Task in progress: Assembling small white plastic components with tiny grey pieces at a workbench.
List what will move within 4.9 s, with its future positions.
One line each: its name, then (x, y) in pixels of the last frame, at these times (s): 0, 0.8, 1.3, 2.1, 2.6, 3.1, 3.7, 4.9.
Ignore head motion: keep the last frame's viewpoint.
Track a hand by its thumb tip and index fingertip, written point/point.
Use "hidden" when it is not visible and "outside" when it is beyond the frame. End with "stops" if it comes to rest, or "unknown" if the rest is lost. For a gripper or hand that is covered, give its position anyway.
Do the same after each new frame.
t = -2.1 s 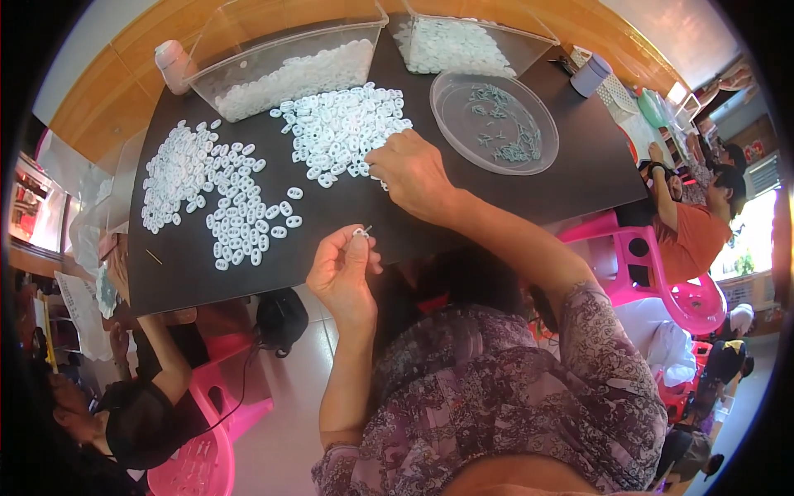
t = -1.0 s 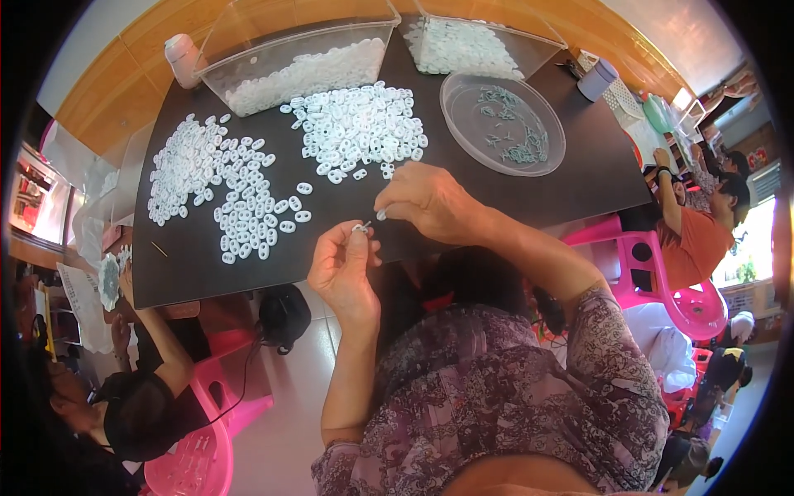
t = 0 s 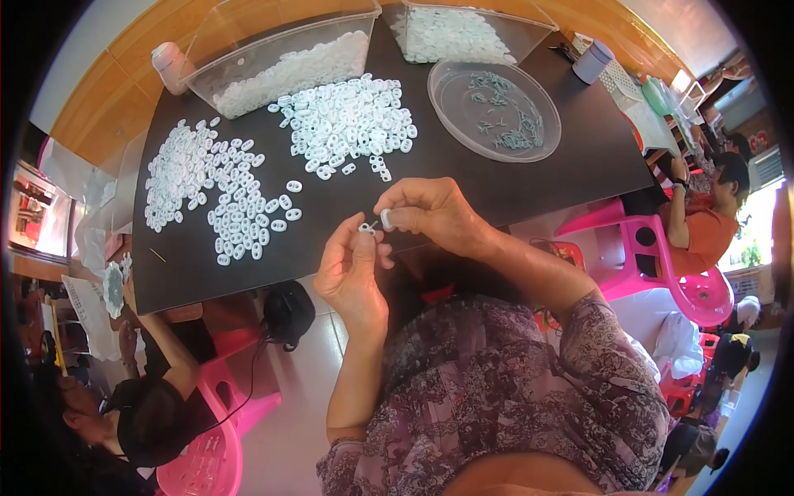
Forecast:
white oval plastic piece: (366, 228) (374, 234) (376, 234) (384, 225) (389, 228) (387, 234) (382, 238) (474, 104)
white oval plastic piece: (386, 219) (379, 225) (380, 226) (392, 230) (396, 231) (393, 239) (388, 242) (477, 102)
left hand: (366, 232)/(361, 218) (378, 236)/(373, 221) (380, 232)/(372, 217) (379, 230)/(377, 220) (381, 233)/(378, 218) (378, 242)/(375, 226) (373, 247)/(372, 236) (344, 187)/(344, 174)
right hand: (393, 217)/(385, 216) (390, 222)/(382, 217) (394, 224)/(384, 216) (397, 241)/(396, 221) (401, 242)/(400, 216) (398, 248)/(398, 224) (393, 248)/(391, 227) (481, 110)/(479, 98)

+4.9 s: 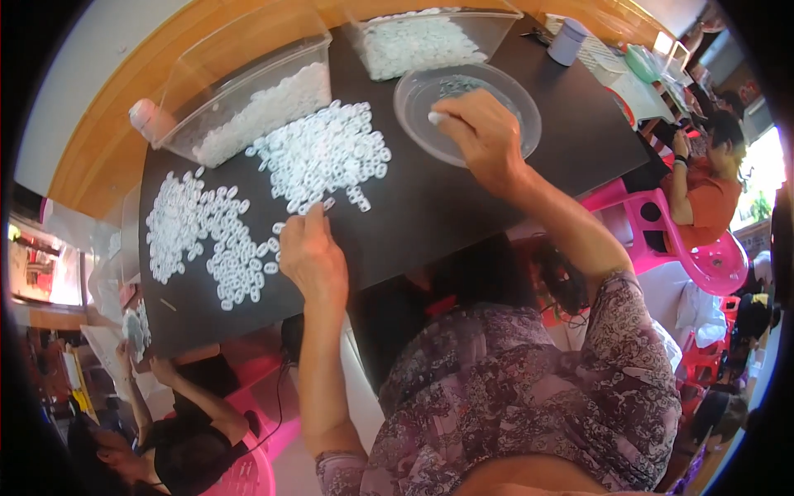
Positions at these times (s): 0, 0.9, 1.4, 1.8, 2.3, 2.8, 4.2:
white oval plastic piece: (328, 203) (370, 223) (384, 224) (382, 235) (389, 233) (378, 241) (366, 262)
tiny grey pin: hidden hidden hidden hidden hidden (407, 202) (368, 256)
left hand: (324, 223)/(322, 210) (358, 229)/(359, 229) (382, 225)/(381, 223) (369, 231)/(372, 231) (377, 230)/(380, 230) (377, 240)/(378, 234) (369, 262)/(372, 257)
right hand: (444, 123)/(440, 112) (410, 153)/(404, 144) (395, 229)/(394, 230) (456, 136)/(452, 128) (458, 117)/(462, 118) (418, 201)/(415, 194) (375, 257)/(374, 247)

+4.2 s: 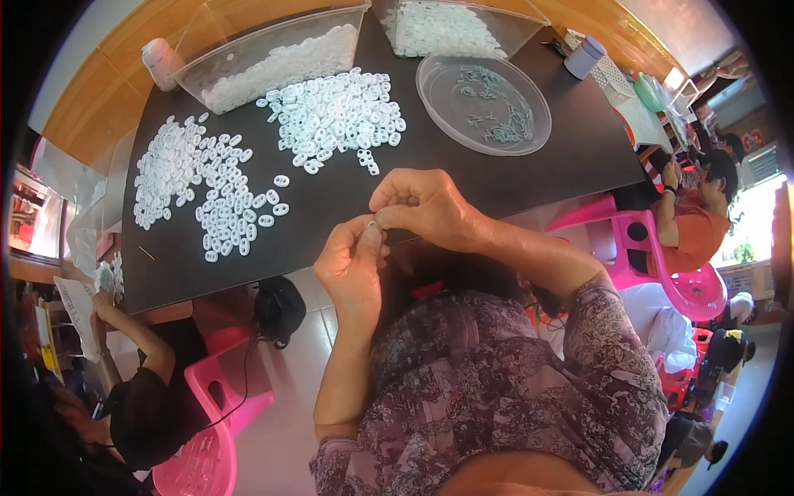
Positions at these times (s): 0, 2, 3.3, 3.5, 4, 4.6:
white oval plastic piece: (373, 224) (337, 231) (359, 220) (363, 222) (362, 221) (373, 223)
white oval plastic piece: hidden (327, 179) (371, 203) (372, 205) (370, 213) (375, 216)
tiny grey pin: (375, 219) (342, 224) (364, 214) (368, 216) hidden hidden
left hand: (376, 226)/(378, 221) (335, 231)/(336, 222) (359, 221)/(359, 211) (362, 222)/(363, 214) (367, 223)/(361, 209) (374, 221)/(365, 203)
right hand: (383, 221)/(382, 211) (341, 177)/(338, 174) (383, 202)/(371, 194) (383, 204)/(371, 197) (380, 212)/(371, 205) (386, 212)/(379, 208)

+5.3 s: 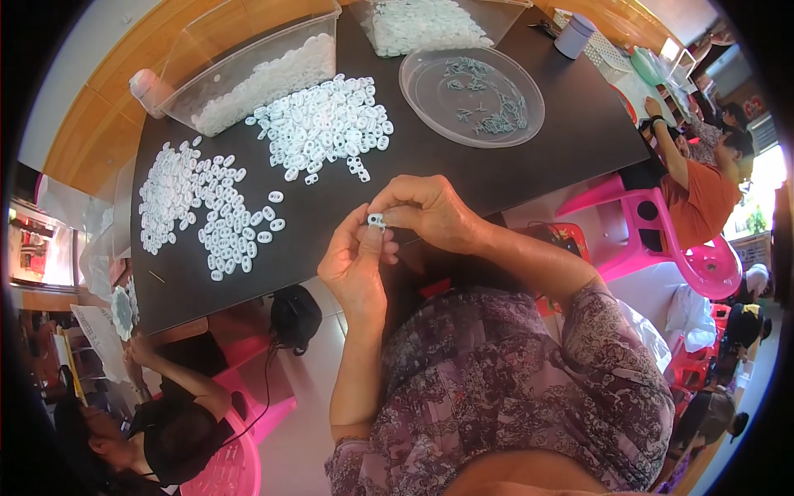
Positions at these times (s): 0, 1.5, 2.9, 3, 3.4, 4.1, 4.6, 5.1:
white oval plastic piece: (375, 226) (376, 224) (379, 231) (378, 233) (380, 241) (377, 242) (441, 137) hidden
white oval plastic piece: (376, 219) (385, 227) (385, 236) (384, 237) (386, 244) (380, 244) (443, 133) hidden
left hand: (375, 223)/(368, 208) (377, 228)/(370, 213) (370, 236)/(370, 227) (367, 239)/(369, 227) (367, 252)/(372, 239) (364, 250)/(370, 237) (386, 280)/(437, 244) (404, 324)/(631, 455)
right hand: (387, 215)/(379, 214) (391, 238)/(384, 215) (390, 248)/(388, 222) (386, 248)/(388, 223) (389, 251)/(392, 233) (384, 247)/(388, 232) (444, 141)/(450, 131) outside

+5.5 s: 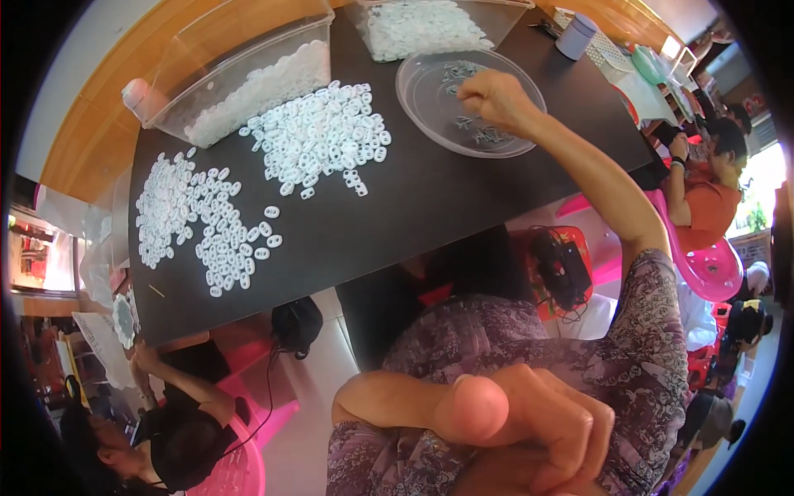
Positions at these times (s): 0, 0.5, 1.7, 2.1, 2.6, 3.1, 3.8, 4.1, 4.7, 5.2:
white oval plastic piece: (306, 193) (306, 193) hidden (359, 231) (363, 246) (365, 248) (350, 249) (354, 249) (332, 248) (317, 255)
tiny grey pin: hidden hidden hidden (379, 221) (372, 244) (373, 245) (359, 244) (362, 244) (341, 244) (332, 245)
left hand: (465, 375)/(591, 478) (408, 289)/(417, 299) (320, 208)/(319, 199) (357, 229)/(358, 226) (360, 242)/(364, 241) (367, 245)/(370, 245) (354, 245)/(357, 245) (355, 244)/(359, 246) (336, 247)/(339, 244) (320, 252)/(323, 248)
right hand: (466, 98)/(463, 94) (462, 109)/(467, 107) (445, 154)/(441, 147) (390, 221)/(382, 207) (383, 241)/(378, 230) (382, 245)/(378, 234) (370, 242)/(365, 232) (372, 245)/(368, 239) (354, 236)/(351, 231) (301, 188)/(293, 186)

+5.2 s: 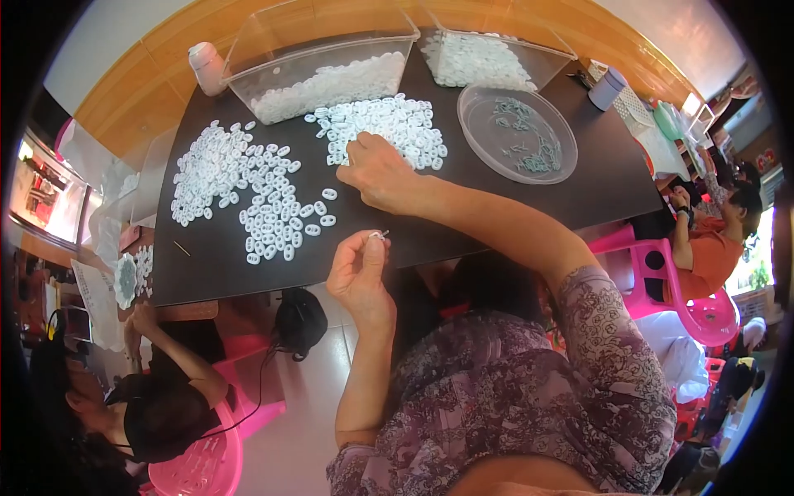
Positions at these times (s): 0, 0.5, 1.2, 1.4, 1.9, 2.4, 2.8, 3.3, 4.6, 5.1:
white oval plastic piece: (376, 234) (374, 237) (360, 239) (359, 239) (360, 239) (381, 237) (396, 239) (396, 243) (408, 237) (413, 240)
white oval plastic piece: hidden (374, 209) (396, 253) (394, 250) (399, 239) (410, 225) (410, 222) (403, 231) (419, 241) (424, 243)
tiny grey pin: (386, 232) (383, 233) (368, 234) (367, 235) (368, 234) (387, 233) (402, 235) hidden hidden hidden
left hand: (374, 236)/(376, 233) (371, 238)/(373, 234) (357, 241)/(358, 237) (356, 242)/(358, 237) (357, 242)/(357, 238) (375, 241)/(376, 236) (388, 239)/(387, 234) (392, 245)/(390, 237) (402, 242)/(400, 230) (407, 244)/(405, 231)
right hand: (356, 181)/(349, 177) (390, 190)/(386, 187) (409, 256)/(401, 242) (405, 252)/(399, 238) (401, 239)/(404, 231) (414, 225)/(409, 220) (416, 222)/(410, 217) (411, 232)/(405, 225) (423, 249)/(416, 227) (427, 252)/(422, 234)

